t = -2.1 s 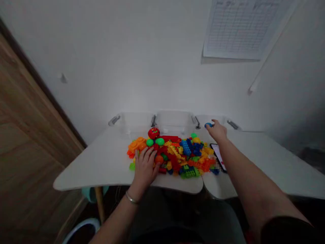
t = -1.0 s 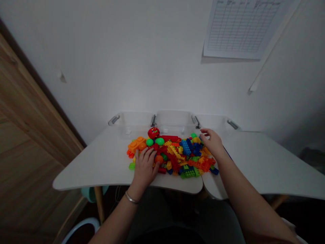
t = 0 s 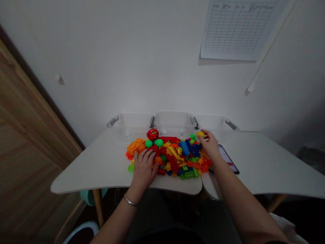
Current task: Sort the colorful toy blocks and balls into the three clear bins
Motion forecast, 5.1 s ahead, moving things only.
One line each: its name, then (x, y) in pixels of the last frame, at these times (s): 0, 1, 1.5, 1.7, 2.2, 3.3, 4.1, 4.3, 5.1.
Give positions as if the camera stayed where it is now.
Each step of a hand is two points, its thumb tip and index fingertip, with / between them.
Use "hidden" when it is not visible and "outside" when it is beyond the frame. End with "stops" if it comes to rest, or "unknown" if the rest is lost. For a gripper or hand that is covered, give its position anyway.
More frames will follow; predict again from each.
small yellow ball: (200, 135) (219, 137) stops
red patterned ball: (153, 135) (153, 135) (153, 135) (153, 135) (153, 135) (149, 135) (168, 132) (198, 122) (202, 131)
right hand: (200, 135)/(201, 130) (206, 127)/(207, 130) (209, 123)/(209, 119) (197, 124)/(197, 119) (156, 137)/(157, 132) (147, 136)/(153, 131) (169, 138)/(170, 126) (197, 128)/(204, 118) (204, 126)/(205, 126)

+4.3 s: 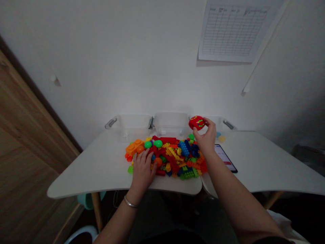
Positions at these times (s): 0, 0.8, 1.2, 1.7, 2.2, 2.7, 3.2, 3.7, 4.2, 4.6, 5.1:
red patterned ball: (197, 123) (201, 131) (203, 132) (206, 133) (209, 135) stops
small green ball: (158, 144) (158, 144) (158, 144) (158, 144) (158, 144) (157, 144) (170, 137) (210, 122) (205, 127) (203, 138) (203, 138)
right hand: (196, 128)/(203, 118) (203, 127)/(203, 126) (204, 126)/(204, 128) (202, 133)/(198, 132) (167, 148)/(164, 143) (160, 146)/(155, 140) (168, 141)/(168, 132) (207, 124)/(214, 115) (204, 127)/(205, 124) (204, 128)/(203, 129) (173, 150)/(170, 141)

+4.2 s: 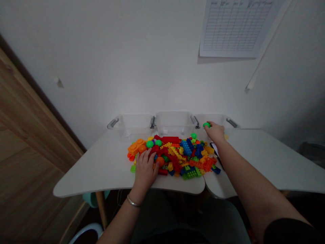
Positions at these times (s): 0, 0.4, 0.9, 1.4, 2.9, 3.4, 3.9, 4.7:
small green ball: (207, 125) (206, 137) stops
small orange ball: (160, 161) (160, 161) (160, 161) (160, 162) (206, 128) (201, 133) stops
left hand: (157, 161)/(156, 153) (157, 161)/(156, 153) (157, 161)/(155, 152) (154, 160)/(153, 151) (155, 160)/(154, 151) (155, 161)/(154, 152) (155, 161)/(154, 152) (142, 151)/(145, 143)
right hand: (206, 125)/(207, 123) (205, 127)/(205, 128) (175, 150)/(172, 140) (160, 166)/(156, 157) (210, 125)/(212, 124) (210, 127)/(210, 127) (192, 129)/(192, 123) (183, 169)/(180, 158)

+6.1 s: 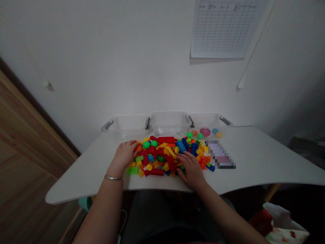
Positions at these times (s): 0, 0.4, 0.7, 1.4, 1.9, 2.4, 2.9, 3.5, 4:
small orange ball: (139, 149) (139, 148) (137, 143) (175, 165) (179, 163) (196, 144) (206, 123) (200, 127) (193, 132)
left hand: (138, 150)/(140, 144) (137, 151)/(141, 145) (140, 146)/(139, 139) (177, 168)/(174, 161) (159, 165)/(154, 151) (157, 163)/(152, 151) (156, 162)/(152, 152) (155, 161)/(152, 151) (154, 161)/(146, 150)
right hand: (179, 168)/(177, 157) (179, 168)/(177, 157) (179, 168)/(177, 157) (177, 169)/(174, 159) (179, 167)/(177, 157) (194, 148)/(198, 140) (203, 125)/(208, 120) (203, 124)/(204, 119) (163, 146)/(159, 140)

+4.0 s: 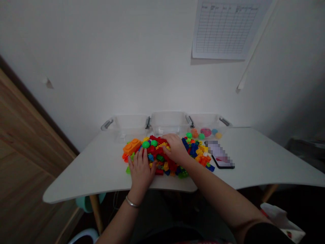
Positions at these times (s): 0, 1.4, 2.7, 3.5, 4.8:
small green ball: (146, 144) (159, 140) (199, 132) stops
small green ball: (154, 143) (154, 143) (154, 143) (154, 144) (160, 131)
right hand: (163, 146)/(160, 139) (158, 144)/(155, 135) (201, 130)/(203, 123) (154, 148)/(150, 141) (159, 136)/(157, 128)

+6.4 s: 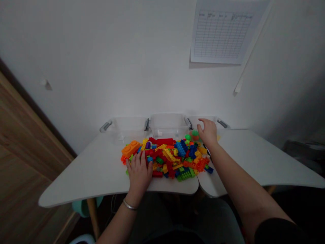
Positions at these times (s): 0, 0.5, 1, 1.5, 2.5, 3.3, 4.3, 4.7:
long red toy block: (165, 142) (164, 141) (166, 137) (172, 158) (135, 133) (135, 127) (134, 139) (134, 139)
left hand: (150, 162)/(144, 151) (150, 161)/(144, 152) (150, 162)/(144, 152) (156, 163)/(155, 152) (135, 137)/(131, 135) (134, 129)/(127, 123) (152, 171)/(154, 164) (162, 162)/(167, 154)
right hand: (199, 125)/(198, 120) (172, 144)/(170, 141) (176, 140)/(173, 141) (184, 162)/(182, 163) (188, 165)/(184, 160) (189, 165)/(186, 156) (188, 165)/(183, 159) (188, 165)/(183, 160)

